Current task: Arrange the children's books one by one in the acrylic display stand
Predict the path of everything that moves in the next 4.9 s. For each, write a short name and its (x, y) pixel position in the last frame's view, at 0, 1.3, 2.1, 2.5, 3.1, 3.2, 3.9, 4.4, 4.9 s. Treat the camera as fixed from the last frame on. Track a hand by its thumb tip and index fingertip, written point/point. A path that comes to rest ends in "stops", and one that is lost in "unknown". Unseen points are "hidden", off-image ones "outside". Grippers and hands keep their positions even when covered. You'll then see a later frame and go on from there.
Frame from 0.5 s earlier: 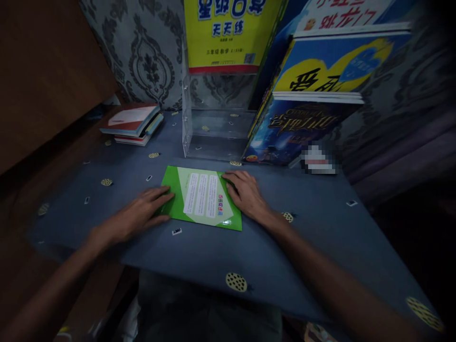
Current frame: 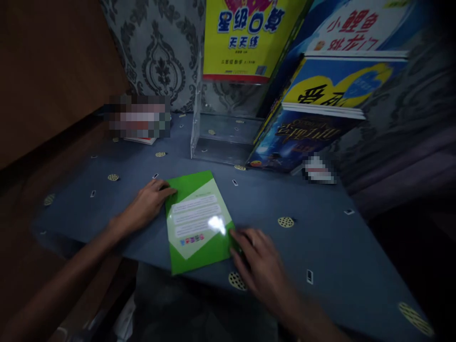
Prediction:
green children's picture book: (197, 219) (188, 222) (191, 218) (195, 207) (192, 203) (193, 203) stops
left hand: (168, 194)/(178, 192) (180, 195)/(186, 188) (195, 210)/(203, 200) (198, 203)/(208, 194) (191, 188)/(193, 180) (195, 200)/(199, 187) (199, 244)/(211, 215) (191, 238)/(207, 217) (186, 226)/(205, 221)
right hand: (234, 244)/(226, 232) (217, 196)/(210, 184) (216, 198)/(206, 197) (194, 170)/(183, 165) (221, 201)/(214, 185) (224, 201)/(216, 186) (205, 249)/(206, 199) (232, 201)/(232, 183) (235, 203)/(225, 193)

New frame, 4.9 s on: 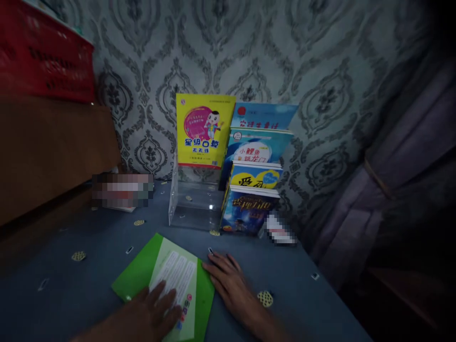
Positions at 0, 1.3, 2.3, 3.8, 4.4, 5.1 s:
green children's picture book: (170, 285) (193, 275) (186, 274) (180, 284) (161, 275) (164, 271)
left hand: (156, 323)/(180, 311) (167, 276)/(164, 290) (172, 248)/(172, 244) (181, 268)/(186, 251) (192, 280)/(191, 269) (200, 281)/(199, 276)
right hand: (210, 278)/(200, 266) (209, 295)/(206, 283) (205, 278)/(201, 267) (198, 258)/(197, 241) (211, 262)/(202, 253) (217, 259)/(207, 251)

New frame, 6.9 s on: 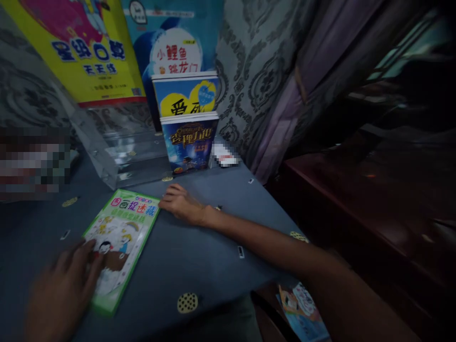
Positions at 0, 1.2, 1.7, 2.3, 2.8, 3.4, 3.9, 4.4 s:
green children's picture book: (120, 243) (126, 231) (128, 232) (126, 233) (123, 233) (128, 238) (125, 238) (123, 234)
right hand: (166, 207)/(162, 210) (152, 209)/(150, 208) (158, 247)/(143, 251) (153, 265)/(142, 269) (151, 282)/(138, 281) (140, 229)/(144, 203) (139, 226)/(147, 197) (138, 211)/(141, 195)

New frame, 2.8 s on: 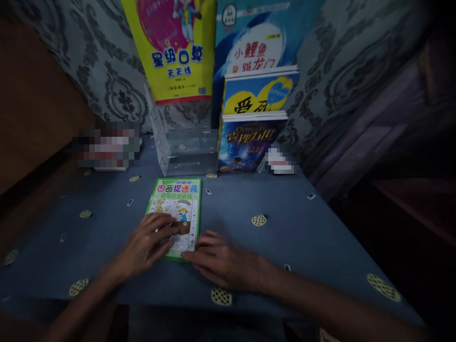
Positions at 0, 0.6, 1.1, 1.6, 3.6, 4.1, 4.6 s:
green children's picture book: (173, 215) (171, 220) (170, 219) (172, 215) hidden hidden (165, 201)
left hand: (170, 237)/(179, 228) (162, 202)/(164, 193) (158, 196)/(160, 192) (151, 193)/(156, 183) unknown
right hand: (193, 264)/(181, 259) (183, 216)/(189, 194) (183, 212)/(192, 189) (189, 199)/(188, 185) unknown

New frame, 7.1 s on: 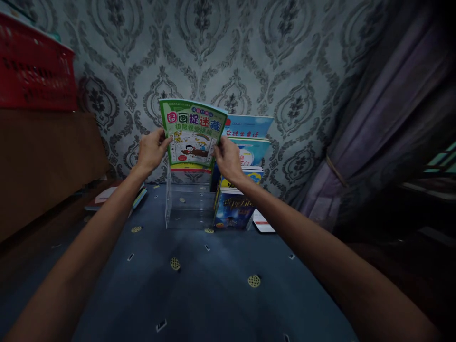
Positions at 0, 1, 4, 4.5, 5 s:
green children's picture book: (192, 136) (191, 146) (189, 150) (190, 151) (191, 158)
left hand: (171, 138)/(168, 141) (171, 149)/(168, 152) (171, 153)/(168, 155) (173, 153)/(170, 156) (173, 158)/(170, 163)
right hand: (214, 147)/(213, 146) (211, 155)/(211, 155) (210, 158)/(208, 159) (211, 158)/(210, 159) (212, 158)/(210, 152)

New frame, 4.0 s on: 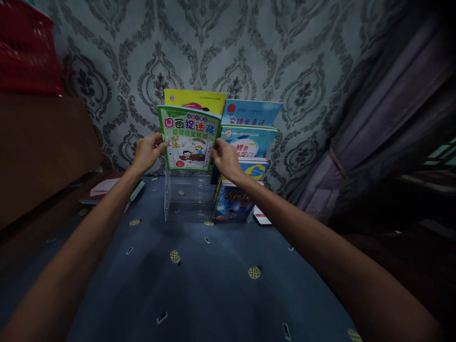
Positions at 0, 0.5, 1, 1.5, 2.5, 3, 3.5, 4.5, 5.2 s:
green children's picture book: (188, 140) (189, 141) (191, 149) (191, 153) stops
left hand: (169, 143)/(166, 145) (171, 143)/(168, 146) (172, 149)/(168, 154) (171, 155)/(170, 152) (171, 156)/(168, 147) (163, 152)/(166, 145) (168, 146)/(168, 149) (167, 148)/(167, 150) (169, 150)/(167, 152)
right hand: (211, 149)/(209, 149) (213, 148)/(211, 150) (214, 149)/(211, 141) (205, 168)/(196, 162) (196, 173)/(190, 163) (196, 175)/(190, 169) (196, 175)/(191, 170) stops

